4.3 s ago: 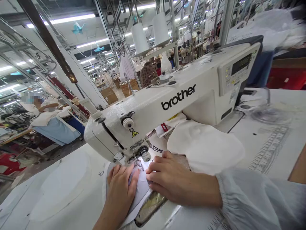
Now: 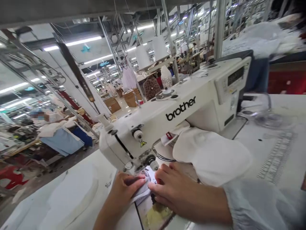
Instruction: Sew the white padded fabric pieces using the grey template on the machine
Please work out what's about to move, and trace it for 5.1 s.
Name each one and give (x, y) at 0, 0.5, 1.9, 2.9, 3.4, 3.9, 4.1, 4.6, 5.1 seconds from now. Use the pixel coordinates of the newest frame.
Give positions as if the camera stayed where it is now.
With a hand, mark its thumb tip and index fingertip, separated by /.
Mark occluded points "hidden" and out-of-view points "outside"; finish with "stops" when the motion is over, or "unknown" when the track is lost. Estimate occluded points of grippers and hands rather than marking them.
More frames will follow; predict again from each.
grey template: (131, 184) (132, 183) (124, 187) (120, 190) (117, 199) (117, 201) (117, 203) (117, 218) (120, 221)
white padded fabric piece: (135, 189) (136, 188) (129, 191) (124, 194) (121, 202) (121, 205) (121, 206) (122, 219) (125, 222)
left hand: (144, 179)/(144, 180) (145, 182)/(145, 179) (142, 182)/(146, 180) (138, 188)/(145, 179) (139, 192)/(146, 180) (140, 191)/(145, 180) (140, 190)/(146, 180) (142, 196)/(146, 182) (144, 196)/(148, 181)
right hand: (157, 196)/(157, 192) (158, 197)/(159, 194) (157, 194)/(157, 192) (157, 195)/(162, 196) (157, 197)/(159, 195) (158, 197)/(160, 194) (158, 197)/(159, 192) (158, 193)/(161, 194) (161, 189)/(162, 193)

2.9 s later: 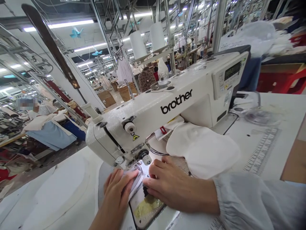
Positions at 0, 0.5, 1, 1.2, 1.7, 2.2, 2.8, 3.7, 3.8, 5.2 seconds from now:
grey template: (111, 184) (108, 193) (108, 196) (107, 197) (108, 211) (111, 214) (117, 214) (118, 221) (117, 222) (115, 223)
white padded fabric piece: (116, 188) (112, 196) (112, 199) (112, 200) (113, 213) (116, 215) (121, 214) (122, 224) (121, 224) (122, 220)
left hand: (130, 182)/(138, 173) (131, 186)/(139, 174) (132, 185)/(138, 174) (132, 184)/(138, 174) (134, 189)/(139, 176) (136, 189)/(141, 175) (137, 187)/(139, 173) (137, 183)/(137, 171) (137, 183)/(138, 171) (136, 191)/(140, 182)
right hand: (149, 188)/(153, 189) (148, 190)/(151, 188) (150, 190)/(152, 187) (149, 190)/(151, 185) (149, 186)/(152, 187) (153, 182)/(154, 186) (154, 184)/(154, 188) outside outside outside

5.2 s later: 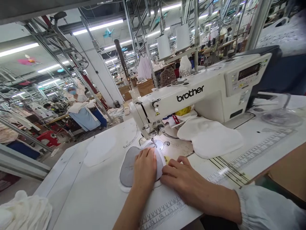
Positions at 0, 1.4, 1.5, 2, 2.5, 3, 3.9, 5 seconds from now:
grey template: (136, 167) (111, 146) stops
white padded fabric piece: (141, 169) (146, 165) (146, 164) (144, 156) (143, 157) (142, 154) (139, 151) (138, 153)
left hand: (151, 155)/(154, 151) (137, 167)/(140, 160) (144, 166)/(147, 159) (152, 164)/(158, 154) (154, 161)/(157, 151) (151, 153)/(154, 145) (153, 155)/(158, 151) (152, 156)/(157, 151)

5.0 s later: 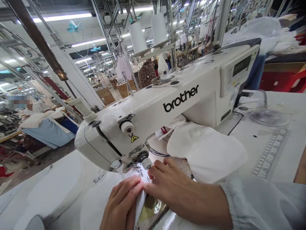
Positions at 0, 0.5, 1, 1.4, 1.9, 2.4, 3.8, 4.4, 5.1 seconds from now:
white padded fabric piece: (111, 203) (110, 206) (113, 206) (111, 208) (111, 212) (111, 213) (110, 211) (111, 214) (121, 214)
left hand: (136, 197)/(143, 185) (136, 197)/(143, 183) (137, 196)/(142, 183) (139, 195)/(144, 184) (139, 195)/(144, 185) (138, 199)/(144, 185) (138, 194)/(144, 182) (138, 201)/(143, 184) (140, 196)/(143, 179)
right hand: (155, 187)/(151, 191) (155, 185)/(151, 189) (154, 184)/(152, 189) (153, 184)/(152, 189) (155, 183)/(151, 188) (154, 184)/(151, 189) (156, 181)/(153, 186) (154, 201)/(154, 205) (157, 191)/(157, 196)

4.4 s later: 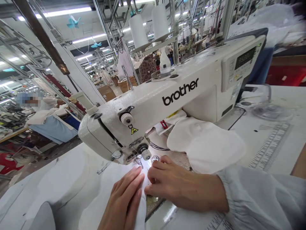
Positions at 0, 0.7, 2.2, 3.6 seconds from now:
white padded fabric piece: (114, 199) (122, 200) (126, 196) (125, 195)
left hand: (138, 189)/(143, 174) (141, 185)/(143, 170) (146, 189)/(141, 170) (145, 183)/(140, 167)
right hand: (153, 189)/(154, 193) (156, 180)/(156, 185) (157, 174)/(159, 179) (157, 171)/(159, 175)

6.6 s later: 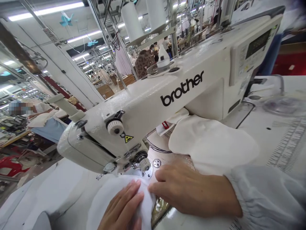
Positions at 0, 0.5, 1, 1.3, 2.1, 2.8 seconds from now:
white padded fabric piece: (120, 206) (117, 197) (116, 196) (114, 197) (115, 200) (117, 203)
right hand: (159, 190)/(163, 195) (155, 181)/(162, 186) (157, 182)/(158, 185) (158, 183)/(155, 187) (158, 184)/(160, 187) (160, 185)/(162, 188)

